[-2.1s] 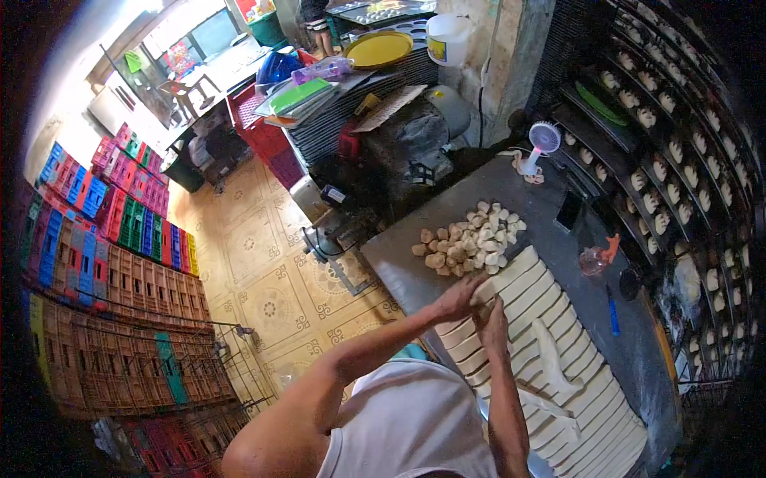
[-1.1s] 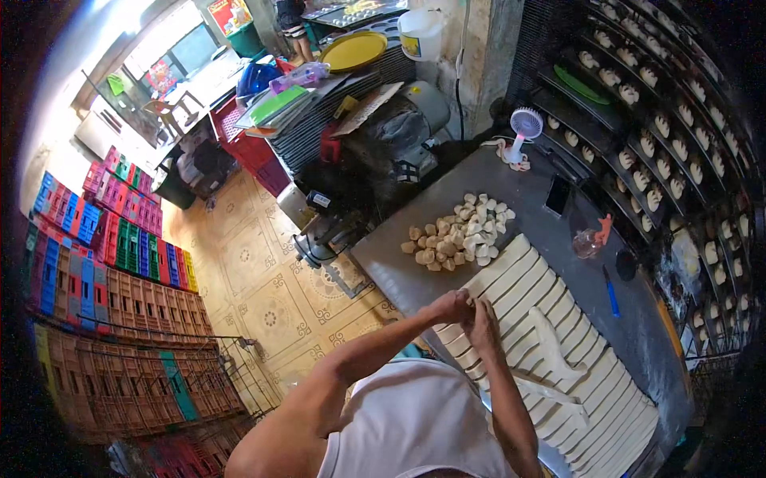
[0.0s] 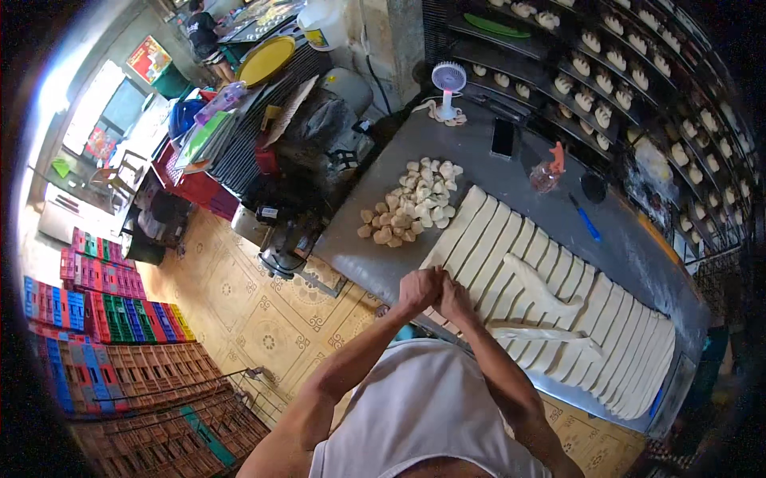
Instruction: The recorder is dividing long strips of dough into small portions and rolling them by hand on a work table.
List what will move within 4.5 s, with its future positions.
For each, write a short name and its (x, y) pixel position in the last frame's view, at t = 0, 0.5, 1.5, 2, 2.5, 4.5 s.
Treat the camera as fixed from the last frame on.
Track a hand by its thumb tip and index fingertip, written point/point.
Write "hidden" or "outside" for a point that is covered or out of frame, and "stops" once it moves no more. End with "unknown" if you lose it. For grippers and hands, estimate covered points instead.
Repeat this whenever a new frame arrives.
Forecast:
dough strip: (440, 290) (412, 277) (446, 271) (435, 294) (436, 306) (400, 271)
left hand: (438, 270)/(432, 280) (424, 245)/(415, 233) (442, 238)/(438, 244) (432, 268)/(427, 276) (442, 298)/(439, 298) (412, 285)/(409, 284)
right hand: (431, 295)/(439, 275) (418, 283)/(426, 269) (437, 278)/(444, 278) (433, 298)/(437, 292) (434, 301)/(438, 281) (407, 304)/(411, 287)

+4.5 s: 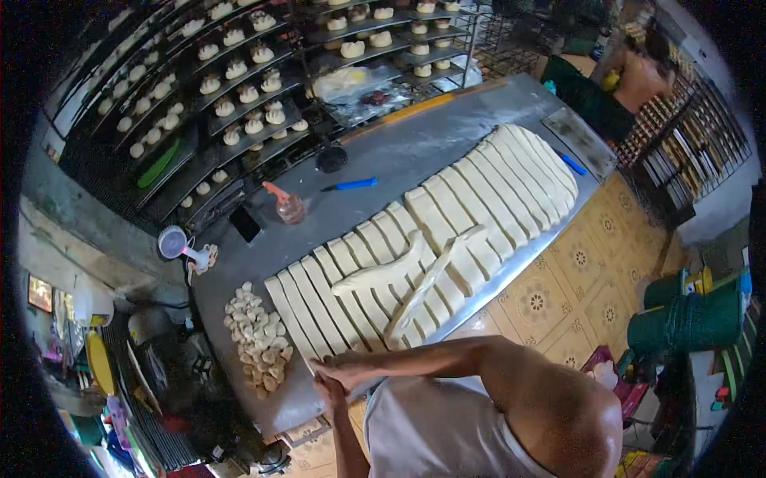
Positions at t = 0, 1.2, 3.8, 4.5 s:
dough strip: (318, 368) (318, 362) (391, 322) hidden
left hand: (340, 362)/(339, 363) (322, 360)/(320, 357) (333, 342)/(313, 333) (414, 326)/(409, 321)
right hand: (341, 384)/(331, 372) (330, 366)/(329, 359) (390, 338)/(394, 336) (498, 249)/(497, 238)

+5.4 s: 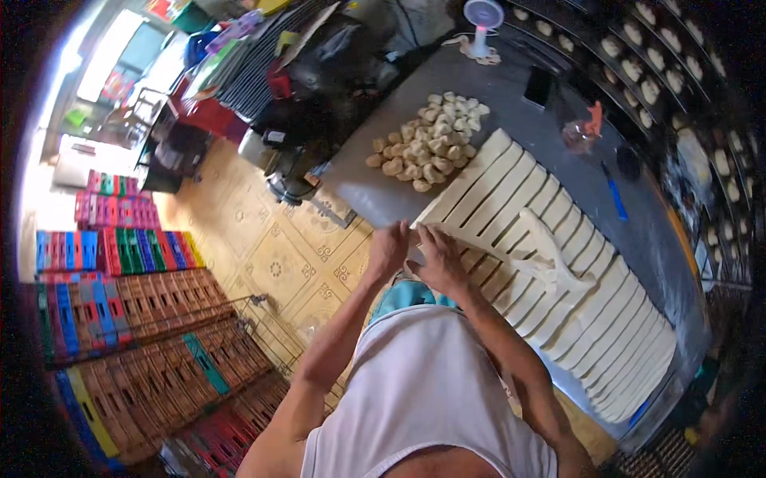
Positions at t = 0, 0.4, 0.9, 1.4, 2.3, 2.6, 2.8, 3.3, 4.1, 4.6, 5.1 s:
long thin dough strip: (491, 251) (485, 250) (484, 262) (482, 269) (493, 283) (497, 279) (494, 282) (497, 275) (498, 274) (498, 273) (472, 267)
left hand: (407, 224)/(404, 234) (406, 214)/(403, 228) (421, 243)/(415, 240) (398, 204)/(387, 197) (426, 240)/(419, 223) (433, 232)/(428, 241) (425, 216)/(419, 224) (442, 243)/(436, 246) (444, 235)/(440, 244) (438, 226)/(431, 207) (445, 218)/(441, 227)
right hand: (419, 255)/(424, 228) (410, 247)/(417, 245) (420, 252)/(422, 235) (405, 254)/(407, 248) (426, 246)/(427, 233) (432, 253)/(434, 242) (424, 256)/(431, 254) (436, 254)/(437, 239) (448, 250)/(448, 240) (440, 239)/(441, 225) (447, 250)/(450, 247)

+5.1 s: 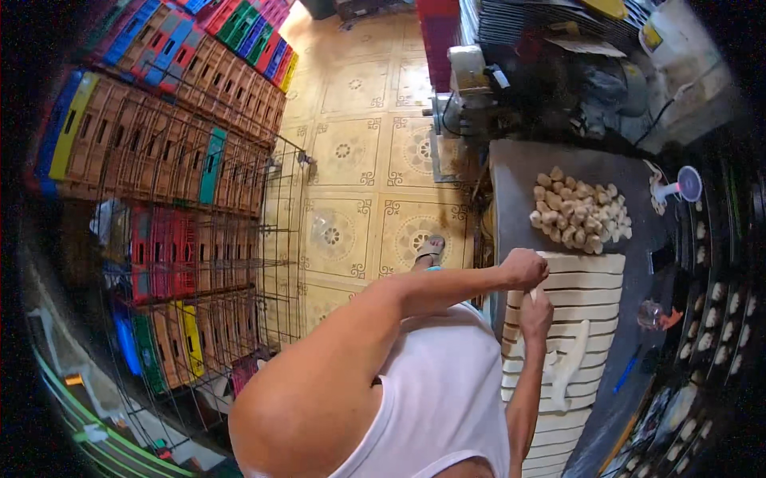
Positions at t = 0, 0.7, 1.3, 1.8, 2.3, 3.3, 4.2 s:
long thin dough strip: (531, 323) (544, 329) (542, 336) (538, 327) (539, 333) (536, 307) (542, 304)
left hand: (548, 271)/(536, 273) (549, 283)/(541, 282) (532, 303)/(531, 295) (559, 253)/(562, 236) (548, 289)/(530, 288) (546, 274)/(543, 270) (556, 269)/(556, 257)
right hand: (527, 294)/(530, 294) (532, 294)/(536, 293) (530, 300)/(546, 288) (533, 289)/(535, 289) (524, 295)/(532, 292) (530, 292)/(532, 293) (540, 294)/(541, 294)

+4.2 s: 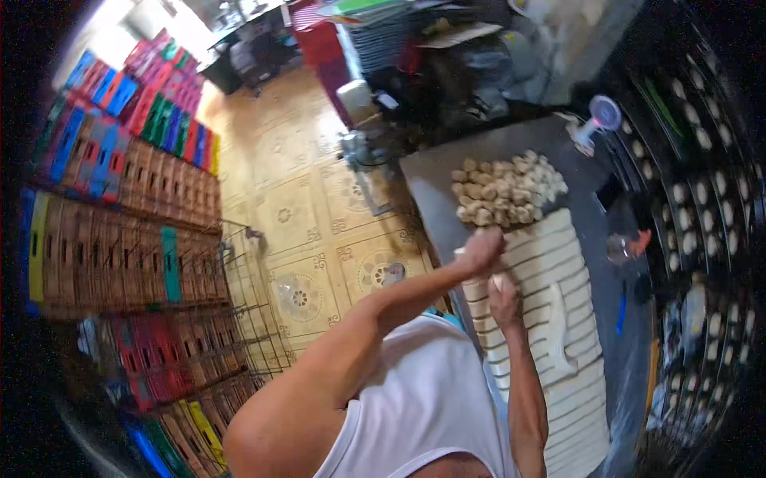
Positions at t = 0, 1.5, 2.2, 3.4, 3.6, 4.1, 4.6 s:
long thin dough strip: (499, 287) (496, 286) (497, 284) (492, 287) (494, 288) (481, 294) (468, 277)
left hand: (502, 250)/(497, 239) (502, 266)/(494, 267) (501, 269)/(492, 277) (500, 268)/(486, 275) (499, 258)/(487, 264) (480, 290)/(470, 292) (495, 240)/(485, 241)
right hand: (493, 279)/(495, 278) (486, 284)/(490, 278) (486, 284)/(495, 275) (484, 284)/(488, 283) (479, 293)/(484, 291) (476, 296)/(487, 280) (457, 284)/(465, 286)

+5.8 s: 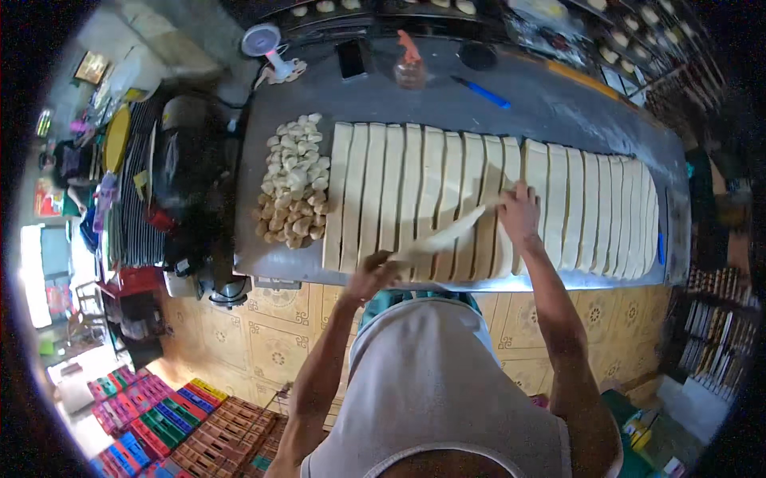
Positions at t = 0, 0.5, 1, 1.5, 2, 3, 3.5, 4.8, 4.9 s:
thick dough strip: (445, 237) (389, 246) (405, 242) (423, 243) (419, 247) (415, 242) (426, 236) (408, 244) (375, 223)
left hand: (390, 262)/(391, 258) (341, 253)/(341, 249) (337, 251)/(343, 264) (362, 252)/(354, 241) (346, 230)/(347, 240) (339, 213)/(325, 208) (368, 228)/(369, 239) (352, 215)/(355, 224) (330, 206)/(329, 209)
right hand: (501, 206)/(504, 197) (433, 220)/(425, 198) (350, 276)/(354, 264) (357, 258)/(349, 242) (361, 264)/(363, 259) (361, 249)/(365, 241) (374, 250)/(373, 238) (373, 258)/(371, 249) (363, 234)/(364, 218)

